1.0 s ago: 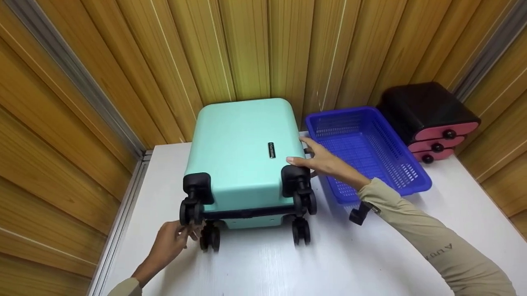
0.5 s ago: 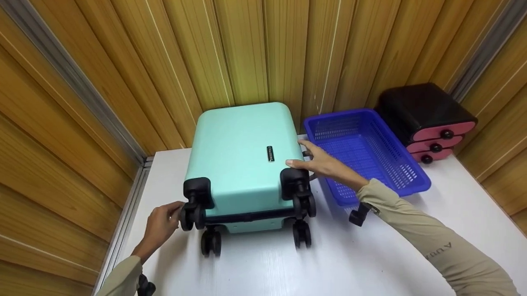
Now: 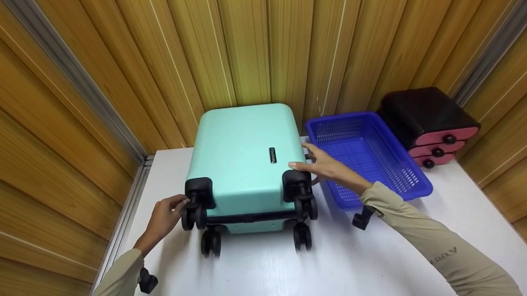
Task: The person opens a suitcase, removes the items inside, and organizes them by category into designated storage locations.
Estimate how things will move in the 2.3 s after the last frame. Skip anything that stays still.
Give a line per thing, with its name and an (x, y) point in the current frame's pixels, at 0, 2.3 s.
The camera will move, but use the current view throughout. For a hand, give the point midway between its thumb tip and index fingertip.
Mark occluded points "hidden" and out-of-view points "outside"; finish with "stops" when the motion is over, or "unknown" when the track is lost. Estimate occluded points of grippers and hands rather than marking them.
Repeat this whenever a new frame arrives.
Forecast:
mint green suitcase lid: (247, 157) (240, 145)
left hand: (192, 200) (302, 171)

